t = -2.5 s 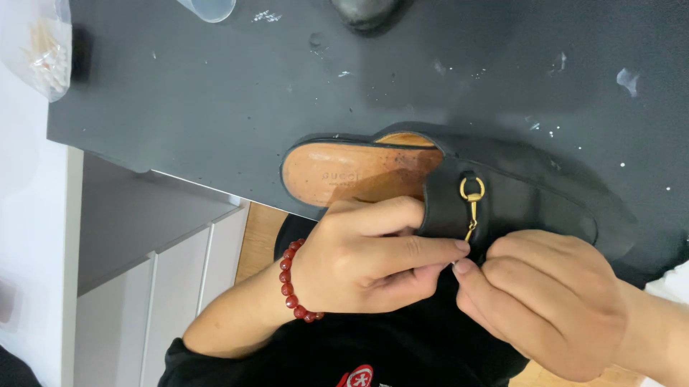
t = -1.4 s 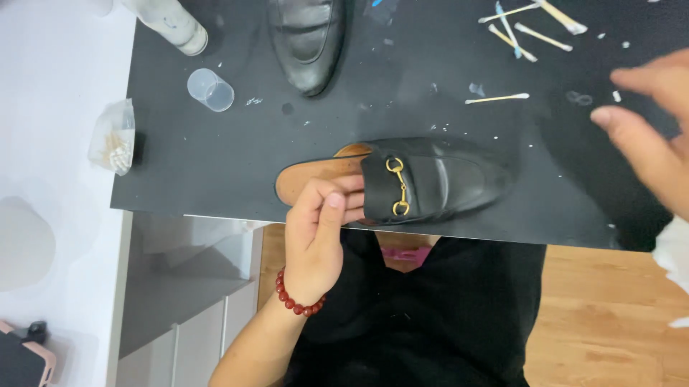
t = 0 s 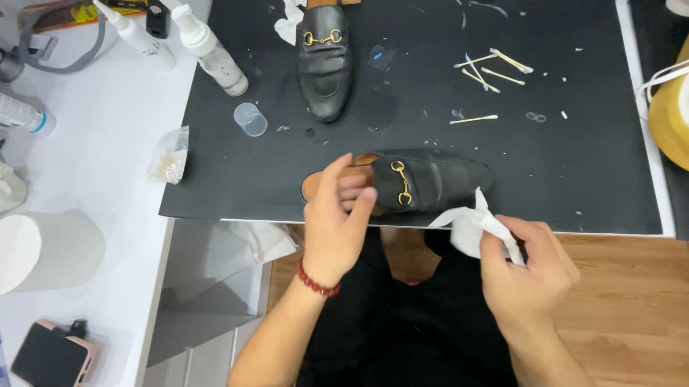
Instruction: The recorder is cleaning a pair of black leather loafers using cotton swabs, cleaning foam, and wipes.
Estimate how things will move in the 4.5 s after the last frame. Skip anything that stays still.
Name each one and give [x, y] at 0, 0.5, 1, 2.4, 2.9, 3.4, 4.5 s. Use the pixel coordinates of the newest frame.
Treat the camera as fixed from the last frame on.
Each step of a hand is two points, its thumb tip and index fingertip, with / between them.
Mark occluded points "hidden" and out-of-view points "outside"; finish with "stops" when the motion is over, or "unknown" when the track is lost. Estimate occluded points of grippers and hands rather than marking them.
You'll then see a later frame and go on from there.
black leather loafer with gold buckle: [401, 183] [404, 193] [411, 192] hidden hidden [433, 284] [389, 236]
white wipe: [476, 228] [455, 205] [452, 208] [479, 281] [443, 220] [421, 193] [466, 226]
left hand: [370, 190]/[351, 156] [408, 221]/[377, 172] [403, 227]/[393, 178] unknown
right hand: [487, 227]/[493, 216] [444, 215]/[443, 196] [420, 222]/[430, 208] [433, 283]/[447, 284] [439, 285]/[417, 279] [453, 279]/[425, 250] [424, 248]/[428, 243]

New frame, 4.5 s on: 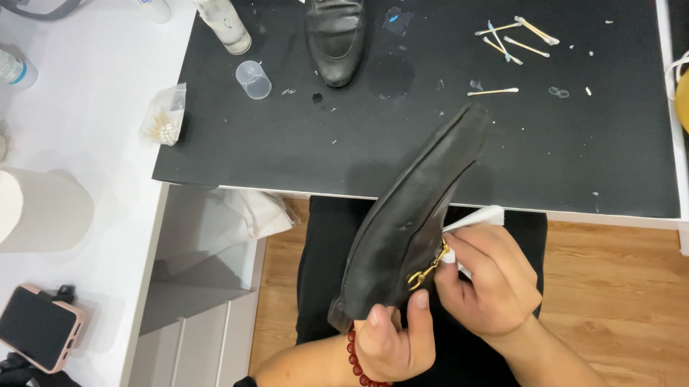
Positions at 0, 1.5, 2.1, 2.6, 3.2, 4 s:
black leather loafer with gold buckle: [407, 226] [475, 286] [477, 221] [435, 192] [371, 167] [401, 115]
white wipe: [472, 224] hidden [502, 304] [471, 297] [488, 285] [585, 89]
left hand: [417, 297]/[382, 301] [339, 352]/[422, 275] [409, 329]/[391, 268] [424, 323]/[360, 223] [372, 258]/[314, 169] [379, 137]/[370, 99]

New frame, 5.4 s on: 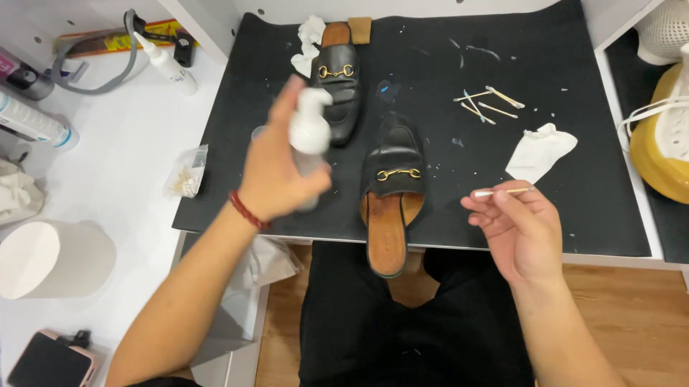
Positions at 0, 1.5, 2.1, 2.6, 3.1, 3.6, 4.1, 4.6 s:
wooden cotton swab: [504, 191] [510, 282] [509, 283] [503, 283] [465, 258] [522, 237] [499, 186] [356, 162]
foam cleaner pump bottle: [309, 145] [435, 282] [427, 282] [425, 287] [421, 273] [326, 180] [292, 157] [283, 151]
left hand: [320, 164]/[290, 83] [416, 303]/[455, 245] [413, 306]/[445, 246] [414, 313]/[440, 249] [413, 300]/[438, 231] [349, 188]/[291, 133] [322, 165]/[256, 129] [370, 199]/[391, 194]
right hand: [500, 196]/[496, 196] [488, 278]/[487, 273] [484, 279]/[485, 272] [486, 281]/[487, 274] [469, 259]/[457, 262] [523, 229]/[515, 242] [515, 180]/[512, 200] [364, 151]/[375, 164]

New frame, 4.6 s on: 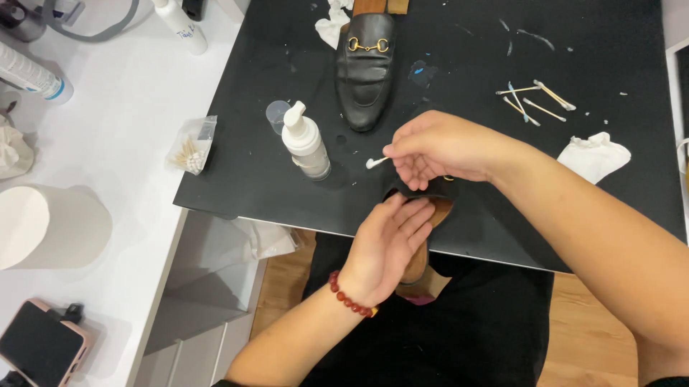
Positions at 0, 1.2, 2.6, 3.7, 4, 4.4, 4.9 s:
black leather loafer with gold buckle: [422, 199] [462, 242] [463, 282] [468, 277] [463, 279] [425, 281] [416, 280]
wooden cotton swab: [385, 159] [498, 280] [477, 323] [469, 333] [466, 334] [464, 316] [460, 312]
left hand: [395, 200]/[417, 194] [422, 305]/[433, 234] [438, 326]/[455, 299] [452, 344]/[445, 274] [455, 335]/[446, 271] [456, 315]/[442, 273] [450, 310]/[438, 283]
right hand: [393, 145]/[404, 161] [491, 283]/[491, 280] [484, 318]/[489, 307] [476, 329]/[486, 320] [473, 329]/[480, 318] [470, 309]/[476, 304] [467, 301]/[472, 300]

